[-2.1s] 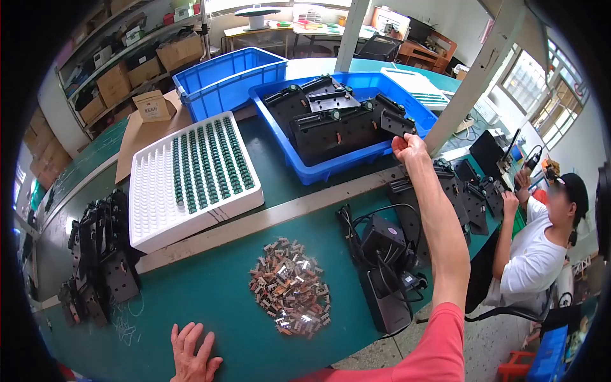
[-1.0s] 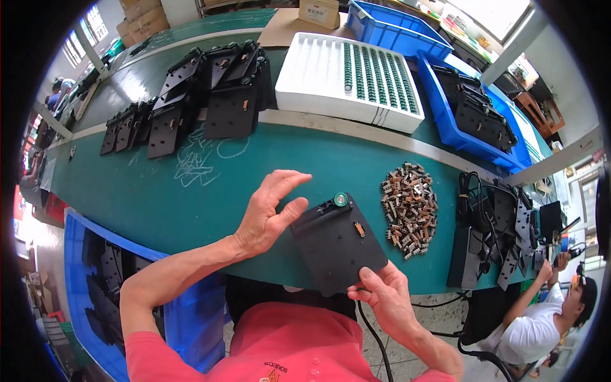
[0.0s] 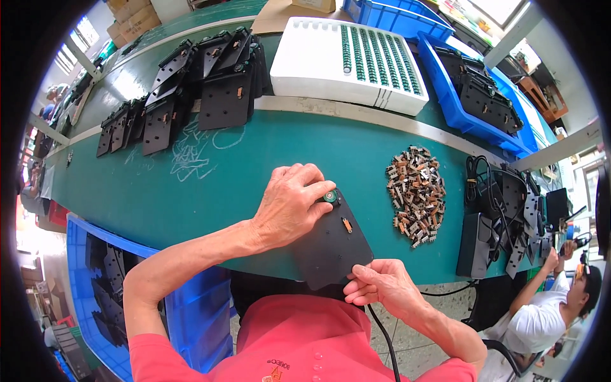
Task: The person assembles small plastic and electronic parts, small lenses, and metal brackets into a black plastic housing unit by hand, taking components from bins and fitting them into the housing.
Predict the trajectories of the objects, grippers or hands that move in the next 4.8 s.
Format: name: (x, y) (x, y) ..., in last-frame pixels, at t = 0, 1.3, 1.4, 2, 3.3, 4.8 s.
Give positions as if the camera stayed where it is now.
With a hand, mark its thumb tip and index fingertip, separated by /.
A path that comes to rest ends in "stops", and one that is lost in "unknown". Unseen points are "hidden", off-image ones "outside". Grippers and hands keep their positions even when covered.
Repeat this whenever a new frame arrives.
left hand: (327, 209)/(331, 190) (319, 198)/(325, 188) (318, 197)/(324, 189) (314, 189)/(317, 187) (325, 205)/(338, 194) (304, 167)/(312, 159)

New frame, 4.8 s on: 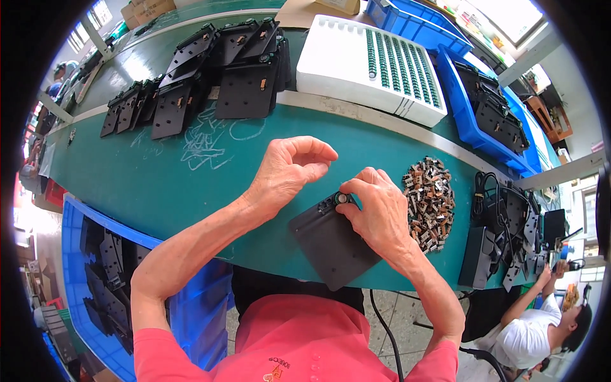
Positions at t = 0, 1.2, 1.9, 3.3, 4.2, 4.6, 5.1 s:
left hand: (327, 167)/(335, 160) (329, 174)/(338, 170) (332, 175)/(339, 171) (330, 183)/(339, 180) (333, 199)/(339, 195) (325, 192)/(326, 175) (311, 222)/(306, 196)
right hand: (344, 208)/(346, 192) (347, 211)/(350, 203) (343, 209)/(344, 195) (352, 206)/(350, 197) (375, 245)/(376, 234) (377, 251)/(382, 237) (377, 263)/(388, 244)

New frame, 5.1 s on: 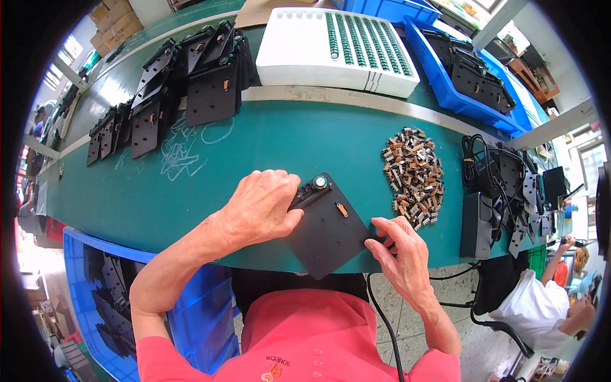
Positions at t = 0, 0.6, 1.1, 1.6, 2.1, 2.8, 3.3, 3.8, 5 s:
black plastic housing plate: (325, 227) (335, 218) (471, 201) (543, 136) (520, 92) (507, 100) (508, 101) (508, 101) hidden
small round green-rimmed lens: (321, 181) (323, 167) (453, 144) hidden hidden hidden hidden hidden hidden
left hand: (293, 213)/(284, 188) (294, 202)/(292, 181) (300, 201)/(302, 164) (299, 204)/(307, 174) (286, 213)/(293, 183) (286, 215)/(290, 183) (288, 212)/(292, 181) (302, 205)/(309, 175) (132, 286)/(108, 277)
right hand: (367, 245)/(376, 224) (377, 237)/(376, 220) (492, 227)/(488, 210) (551, 163)/(549, 163) (523, 111)/(523, 110) (512, 113)/(512, 113) (510, 125)/(510, 124) (524, 111)/(519, 109) (342, 194)/(332, 189)

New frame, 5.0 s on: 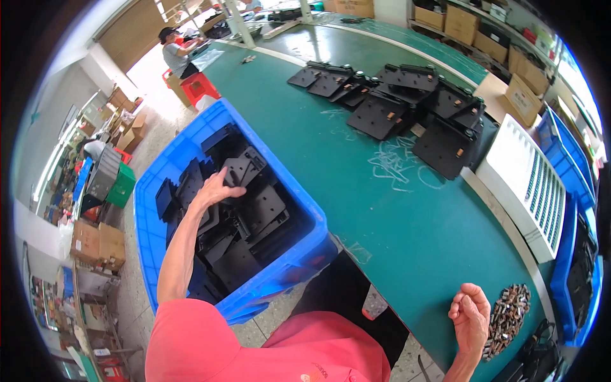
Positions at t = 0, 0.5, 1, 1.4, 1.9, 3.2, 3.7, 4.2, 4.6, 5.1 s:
black plastic housing plate: (244, 169) (215, 165) (293, 108) (454, 251) (461, 272) (462, 268) stops
small round green-rimmed lens: hidden hidden hidden hidden hidden hidden hidden (520, 198) (533, 191) (506, 249)
left hand: (238, 194)/(223, 166) (217, 198)/(208, 169) (246, 142)/(274, 111) (434, 229)/(443, 229) (434, 259)/(458, 261) (467, 246)/(479, 235) stops
right hand: (466, 295)/(463, 286) (462, 295)/(457, 286) (461, 296)/(455, 285) (477, 289)/(464, 269) (463, 300)/(472, 278) (481, 286)/(487, 278) (521, 197)/(523, 190) (522, 200)/(525, 195) (531, 193)/(534, 194) (507, 249)/(505, 239)

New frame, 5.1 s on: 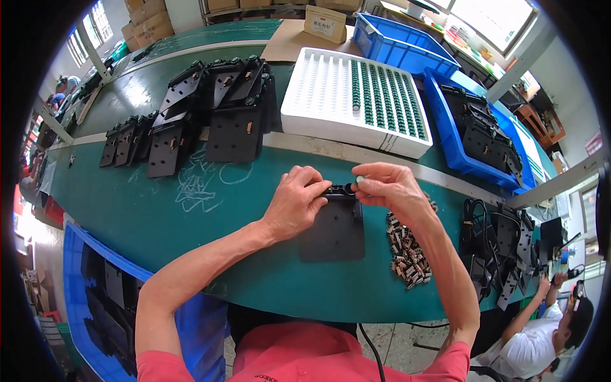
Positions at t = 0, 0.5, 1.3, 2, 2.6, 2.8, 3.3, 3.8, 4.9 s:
small round green-rimmed lens: (360, 180) (360, 195) (364, 194) (352, 189) (353, 188) (352, 187) (351, 195) stops
right hand: (361, 179)/(354, 170) (357, 205)/(356, 188) (357, 201)/(366, 187) (351, 195)/(356, 184) (346, 196)/(357, 183) (346, 197)/(356, 184) (352, 199)/(358, 182) (368, 190)/(366, 180) (399, 242)/(397, 234)

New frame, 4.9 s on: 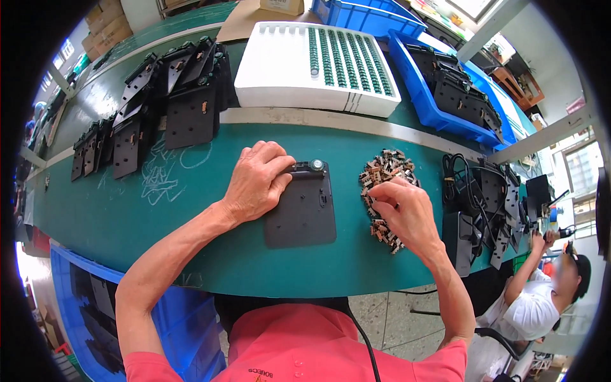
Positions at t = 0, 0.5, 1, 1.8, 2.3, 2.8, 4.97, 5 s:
black plastic housing plate: (301, 206) (301, 206) (301, 205) (308, 206) (317, 207) stops
small metal slide switch: hidden (365, 196) (360, 188) (341, 198) (337, 193) (341, 198) (339, 192) (339, 192)
right hand: (377, 205)/(374, 197) (366, 199)/(370, 193) (366, 187)/(368, 189) (349, 204)/(341, 193) (346, 201)/(341, 191) (353, 202)/(345, 197) (343, 199)/(346, 192) (344, 198)/(347, 192)

